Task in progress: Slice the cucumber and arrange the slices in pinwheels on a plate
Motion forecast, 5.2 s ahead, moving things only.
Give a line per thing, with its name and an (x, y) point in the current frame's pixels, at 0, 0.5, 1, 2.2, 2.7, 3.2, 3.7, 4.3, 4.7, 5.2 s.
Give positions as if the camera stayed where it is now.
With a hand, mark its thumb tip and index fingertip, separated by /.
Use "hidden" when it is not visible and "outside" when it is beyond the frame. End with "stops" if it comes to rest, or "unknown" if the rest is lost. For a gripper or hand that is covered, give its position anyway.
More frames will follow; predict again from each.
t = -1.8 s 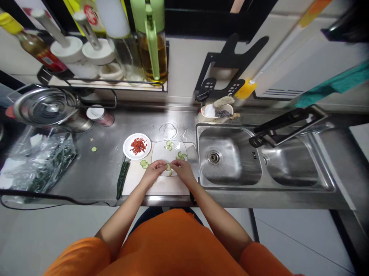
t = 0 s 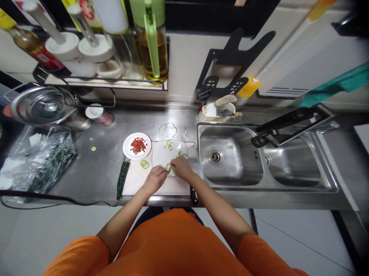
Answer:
thin cucumber slice: (143, 163) (143, 163) (143, 163) (143, 163) (144, 163) (150, 164) (157, 165) (159, 167) (161, 168) (157, 167)
left hand: (166, 175)/(171, 172) (166, 175)/(170, 173) (166, 177)/(170, 173) (142, 165)/(139, 161) (143, 164)/(142, 164) (149, 165)/(149, 163) (149, 168)/(149, 166) (133, 167)/(137, 163) (134, 175)/(136, 169) (155, 164)/(158, 167)
right hand: (173, 165)/(172, 167) (172, 165)/(172, 167) (174, 165)/(174, 166) (177, 170)/(175, 170) (176, 172)/(175, 171) (168, 166)/(165, 165) (160, 164)/(159, 165) (162, 165)/(161, 168) (164, 166)/(163, 168) (161, 166)/(160, 167)

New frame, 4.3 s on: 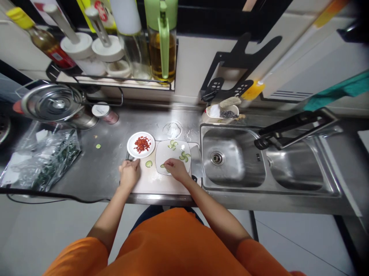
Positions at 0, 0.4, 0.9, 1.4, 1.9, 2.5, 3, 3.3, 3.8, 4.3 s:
thin cucumber slice: (163, 166) (165, 167) (161, 166) (163, 160) (162, 159) (161, 157) stops
left hand: (137, 166)/(140, 162) (138, 173)/(140, 167) (159, 163)/(162, 166) (159, 160)/(159, 157) (161, 158)/(163, 159) (157, 158)/(158, 156) (157, 157)/(159, 155) (158, 159)/(160, 158) (161, 165)/(161, 157) (161, 166)/(161, 157)
right hand: (166, 165)/(164, 167) (168, 165)/(166, 167) (165, 165)/(163, 166) (167, 160)/(166, 162) (163, 159)/(163, 160) (167, 155)/(166, 158) (166, 154)/(166, 155) (165, 153)/(166, 154) (166, 162)/(164, 158) (168, 163)/(164, 156)

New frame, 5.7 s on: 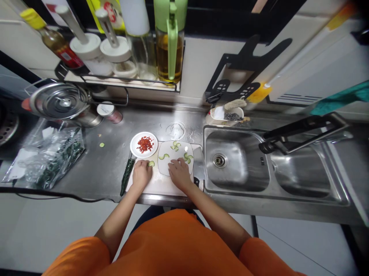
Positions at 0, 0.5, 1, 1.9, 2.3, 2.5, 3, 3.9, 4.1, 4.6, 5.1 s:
thin cucumber slice: (152, 163) (156, 166) (163, 169) (164, 163) (165, 159) stops
left hand: (150, 166)/(150, 162) (155, 167)/(152, 169) (163, 169)/(160, 169) (164, 158)/(162, 158) (164, 155)/(164, 153) (162, 153)/(164, 152) (161, 153)/(163, 153) (160, 153)/(163, 153) (161, 153)/(163, 153) (160, 153)/(162, 153) (160, 153)/(161, 151)
right hand: (170, 168)/(169, 166) (169, 170)/(166, 166) (167, 170)/(166, 171) (166, 165)/(165, 167) (169, 160)/(167, 164) stops

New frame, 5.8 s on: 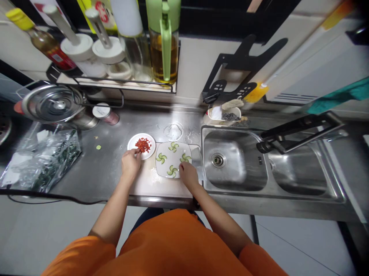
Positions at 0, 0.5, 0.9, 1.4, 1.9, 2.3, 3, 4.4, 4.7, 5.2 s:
small red chili piece: hidden hidden hidden (139, 153) (160, 158) stops
left hand: (139, 153)/(139, 150) (137, 152)/(135, 150) (141, 151)/(140, 150) (144, 154)/(144, 155) (160, 158)/(160, 161) (161, 157)/(159, 162) (160, 158)/(159, 163) (160, 159)/(160, 160) stops
right hand: (182, 166)/(180, 168) (187, 170)/(186, 173) (185, 170)/(183, 173) (181, 169)/(180, 172) (173, 162)/(171, 164) (167, 159)/(163, 157) stops

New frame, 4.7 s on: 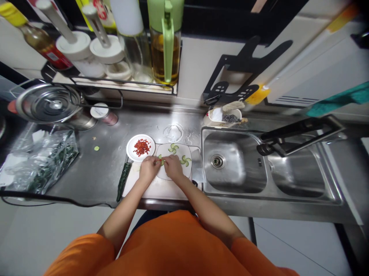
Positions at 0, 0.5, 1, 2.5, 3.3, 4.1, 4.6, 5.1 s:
left hand: (160, 161)/(159, 161) (159, 162)/(158, 161) (136, 157)/(135, 156) (172, 148)/(171, 150) (173, 148)/(172, 151) (173, 148)/(172, 150) stops
right hand: (166, 161)/(162, 160) (166, 162)/(162, 160) (173, 164)/(170, 162) (180, 150)/(177, 148) stops

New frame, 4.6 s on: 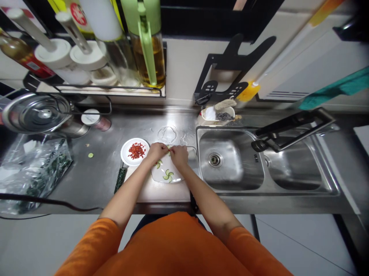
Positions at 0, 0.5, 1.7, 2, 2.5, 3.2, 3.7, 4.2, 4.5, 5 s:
small red chili piece: hidden hidden hidden (133, 156) (171, 163) (176, 164) (181, 163) stops
left hand: (167, 149)/(167, 152) (165, 149)/(166, 150) (132, 155)/(133, 154) (133, 156)/(133, 157) (166, 164)/(169, 163) (175, 166)/(175, 167) (180, 164)/(180, 165) (181, 162)/(181, 164) stops
right hand: (172, 150)/(171, 151) (174, 150)/(172, 151) (180, 163)/(178, 163) (181, 163)/(178, 163) (175, 165)/(173, 168) (180, 166)/(178, 167) (184, 165)/(182, 167) (185, 164)/(183, 166) stops

